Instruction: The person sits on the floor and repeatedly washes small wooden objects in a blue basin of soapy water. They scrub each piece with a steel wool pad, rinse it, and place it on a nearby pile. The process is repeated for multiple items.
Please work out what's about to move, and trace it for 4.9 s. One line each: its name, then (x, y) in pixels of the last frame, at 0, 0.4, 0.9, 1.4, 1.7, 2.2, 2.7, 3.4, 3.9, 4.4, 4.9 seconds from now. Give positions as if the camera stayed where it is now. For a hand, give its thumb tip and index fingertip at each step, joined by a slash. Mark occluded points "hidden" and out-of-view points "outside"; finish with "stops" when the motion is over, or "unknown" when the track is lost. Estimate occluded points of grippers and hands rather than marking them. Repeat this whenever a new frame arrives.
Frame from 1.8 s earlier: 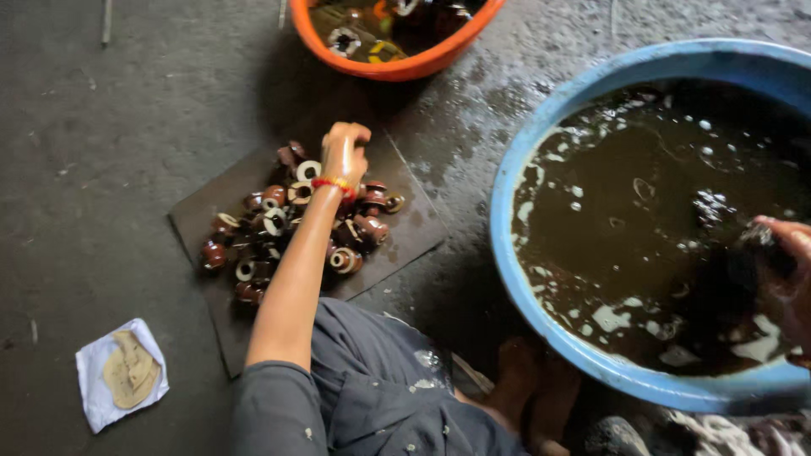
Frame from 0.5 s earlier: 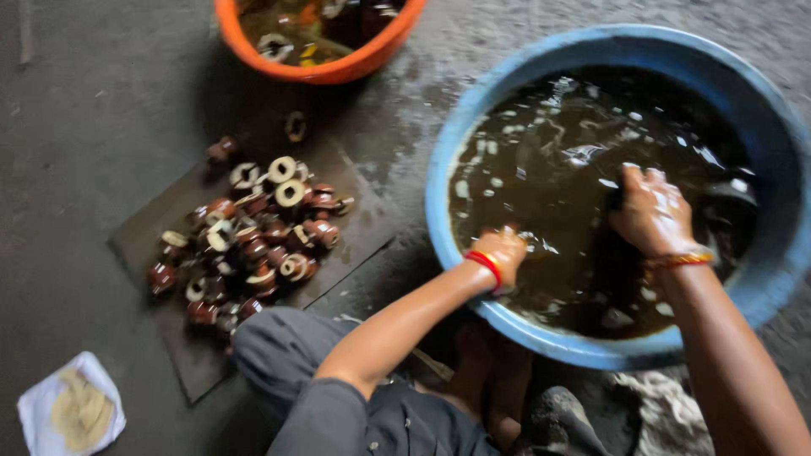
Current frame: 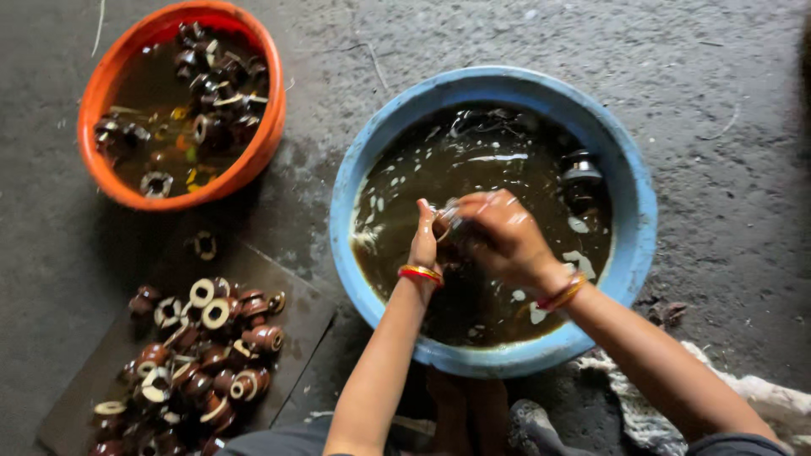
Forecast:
steel wool pad: (474, 236) (493, 212) (455, 218) (468, 202) (503, 163) (471, 191) (461, 234) (510, 207) (541, 203) (523, 219) (518, 227)
brown knob with cream ring: (442, 224) (459, 216) (448, 235) (450, 225) (461, 223) (450, 228) (441, 238) (456, 222) (284, 245) (154, 316) hidden
left hand: (422, 205)/(456, 214) (442, 206)/(463, 205) (435, 205)/(455, 207) (425, 205)/(451, 207) (435, 207)/(450, 204) (420, 201)/(461, 204) (427, 231)/(444, 234) (496, 228)/(465, 202) (326, 231)/(302, 228) (181, 298)/(177, 307) (199, 268)/(195, 266)
right hand: (479, 239)/(464, 212) (502, 217)/(495, 185) (447, 240)/(446, 223) (473, 170)/(469, 178) (493, 177)/(509, 148) (489, 196)/(464, 184) (458, 218)/(461, 213) (527, 183)/(509, 186) (557, 185)/(545, 165) (539, 177)/(527, 177) (547, 180)/(538, 184)

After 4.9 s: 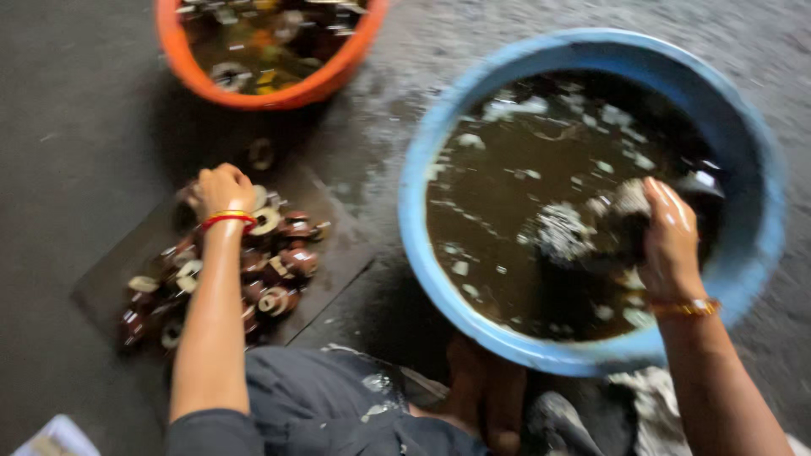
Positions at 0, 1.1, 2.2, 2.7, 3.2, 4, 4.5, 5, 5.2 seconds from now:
steel wool pad: (598, 228) (674, 232) (599, 200) (633, 165) (634, 197) (587, 202) (670, 207) stops
dark brown knob: hidden hidden (537, 177) (519, 177) (528, 207) (520, 201) (534, 202) (545, 214) (533, 207)
left hand: (252, 177)/(249, 174) (513, 237)/(510, 192) (533, 178)/(532, 160) (508, 161)/(525, 160) (527, 174)/(539, 177) (506, 172)/(515, 181) (519, 180)/(526, 175) (523, 183)/(538, 193) (511, 175)/(530, 180)
right hand: (654, 186)/(639, 187) (579, 202)/(584, 175) (580, 172)/(569, 168) (586, 183)/(613, 154) (575, 194)/(563, 177) (565, 193)/(561, 194) (537, 208)/(556, 181) (552, 208)/(555, 194) (586, 194)/(584, 185)

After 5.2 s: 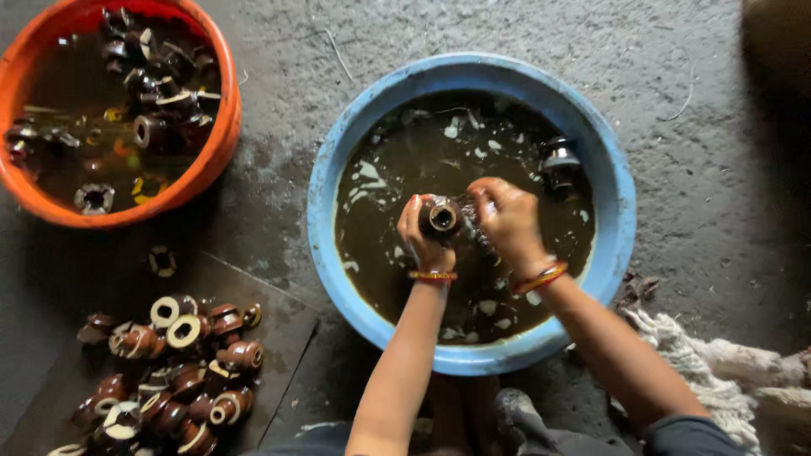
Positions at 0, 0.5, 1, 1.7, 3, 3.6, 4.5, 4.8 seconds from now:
steel wool pad: (482, 222) (482, 222) (514, 185) (486, 193) (495, 148) (466, 191) (492, 200) (515, 202)
dark brown knob: (440, 219) (427, 205) (435, 206) (435, 214) (436, 203) (441, 204) (437, 203) (432, 222)
left hand: (410, 198)/(428, 197) (399, 199)/(415, 190) (414, 193)/(433, 192) (421, 192)/(438, 187) (393, 187)/(436, 179) (440, 191)/(451, 181) (404, 188)/(431, 187) (404, 184)/(419, 201)
right hand: (477, 193)/(473, 186) (515, 176)/(534, 134) (474, 191)/(473, 172) (442, 214)/(438, 200) (493, 164)/(474, 141) (445, 205)/(448, 174) (482, 206)/(482, 189) (482, 229)/(468, 194)

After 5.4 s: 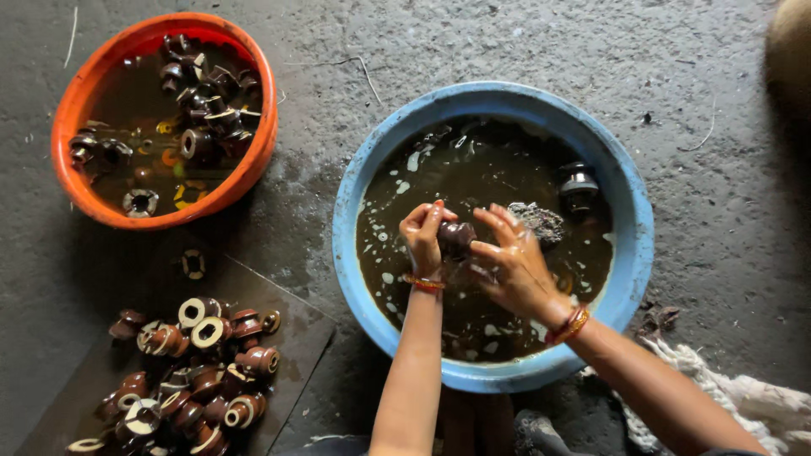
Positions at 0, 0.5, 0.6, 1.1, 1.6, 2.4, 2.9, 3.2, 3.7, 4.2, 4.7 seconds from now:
steel wool pad: (535, 224) (535, 224) (535, 224) (535, 224) (535, 224) (535, 224) (535, 224) (535, 224) (531, 232) (528, 238) (525, 245)
dark brown knob: (455, 237) (454, 235) (455, 234) (461, 238) (460, 237) (442, 217) (443, 218) (458, 207) (115, 431) hidden hidden
left hand: (437, 204)/(447, 217) (442, 203)/(446, 211) (438, 205)/(443, 213) (441, 209)/(450, 217) (435, 209)/(441, 217) (421, 207)/(431, 202) (446, 209)/(430, 196) (494, 217)/(475, 179) (140, 418)/(104, 422) outside (225, 354)/(219, 333)
right hand: (473, 272)/(467, 248) (474, 294)/(467, 242) (475, 294)/(466, 244) (478, 288)/(464, 245) (479, 300)/(465, 257) (486, 248)/(471, 253) (510, 236)/(502, 211) (557, 263)/(558, 239) unknown

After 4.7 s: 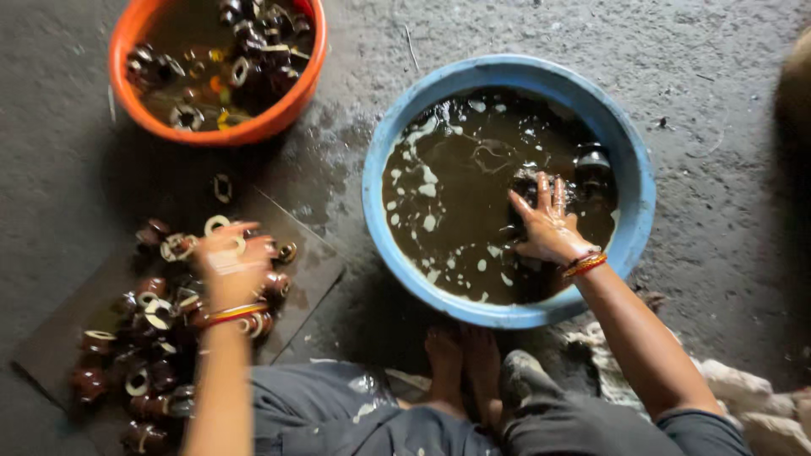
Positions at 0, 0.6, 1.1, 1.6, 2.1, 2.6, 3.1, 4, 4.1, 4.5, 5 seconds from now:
steel wool pad: (537, 193) (531, 175) (511, 194) (519, 183) (535, 213) (521, 205) (533, 192) (467, 195) (464, 188) (472, 189) (475, 186)
brown knob with cream ring: hidden hidden hidden hidden hidden hidden (450, 189) (434, 220) (432, 212) (445, 194) (449, 199)
left hand: (259, 252)/(255, 234) (456, 242)/(453, 196) (455, 238)/(449, 198) (445, 237)/(438, 215) (478, 268)/(495, 216) (475, 233)/(464, 197) (452, 190)/(445, 184) (439, 192)/(456, 188) (433, 191)/(449, 188) (458, 193)/(442, 192) (459, 189)/(457, 178)
right hand: (514, 254)/(510, 191) (509, 209)/(514, 168) (507, 214)/(501, 189) (502, 217)/(508, 174) (519, 224)/(525, 196) (508, 226)/(516, 197) (521, 208)/(540, 174) (450, 228)/(443, 197) (445, 218)/(445, 186) (461, 175)/(459, 173) (456, 191)/(467, 180)

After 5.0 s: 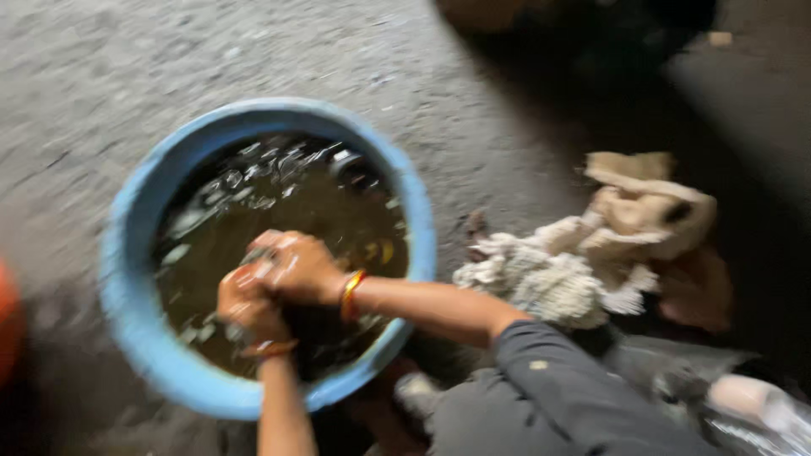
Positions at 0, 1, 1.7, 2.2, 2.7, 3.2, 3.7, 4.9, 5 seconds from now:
steel wool pad: (262, 260) (298, 200) (276, 240) (263, 284) (274, 265) (300, 194) (287, 210) (290, 191) (293, 190)
brown knob with cream ring: (253, 285) (267, 265) (273, 263) (283, 292) (259, 279) (254, 285) (273, 274) (258, 263) (270, 262)
left hand: (253, 270)/(245, 259) (270, 249)/(260, 251) (269, 254)/(269, 259) (257, 266)/(278, 254) (247, 266)/(253, 266) (211, 281)/(247, 265) (241, 268)/(271, 257) (225, 273)/(236, 263) (233, 261)/(239, 261)
right hand: (253, 273)/(257, 252) (308, 222)/(285, 198) (275, 250)/(266, 235) (287, 307)/(248, 304) (295, 278)/(279, 252) (320, 223)/(284, 188) (291, 221)/(264, 209) (283, 202)/(288, 184) (301, 215)/(280, 181)

